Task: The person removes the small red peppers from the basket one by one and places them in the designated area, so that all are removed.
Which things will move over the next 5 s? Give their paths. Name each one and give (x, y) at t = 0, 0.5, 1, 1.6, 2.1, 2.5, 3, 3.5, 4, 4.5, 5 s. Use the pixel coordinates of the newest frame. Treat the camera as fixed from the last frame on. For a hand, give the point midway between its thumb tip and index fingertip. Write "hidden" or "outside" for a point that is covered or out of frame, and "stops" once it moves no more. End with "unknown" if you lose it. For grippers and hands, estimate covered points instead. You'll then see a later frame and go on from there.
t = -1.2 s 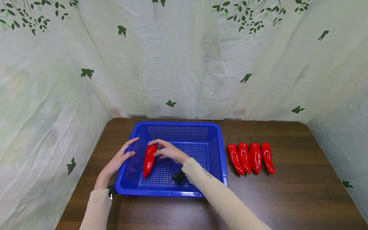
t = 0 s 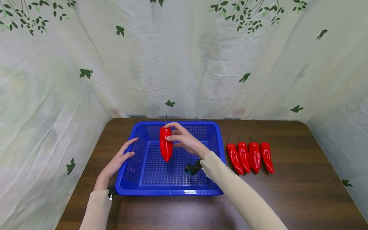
small red pepper: (166, 144) (173, 142) (184, 140) (195, 142) (206, 142) (215, 142) (224, 142) (232, 144) (239, 144) (248, 143) (254, 145)
right hand: (161, 133) (167, 132) (177, 129) (189, 132) (200, 132) (210, 131) (219, 131) (227, 133) (234, 134) (244, 133) (250, 134)

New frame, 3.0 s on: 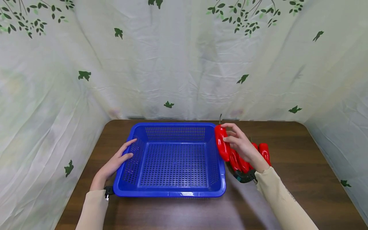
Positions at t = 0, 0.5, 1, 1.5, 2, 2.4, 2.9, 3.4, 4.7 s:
small red pepper: (223, 142) (230, 145) (238, 145) (246, 144) (252, 146) (258, 147) (267, 149) (274, 151) (278, 158)
right hand: (217, 132) (225, 133) (233, 134) (243, 133) (248, 134) (253, 136) (263, 138) (268, 140) (272, 147)

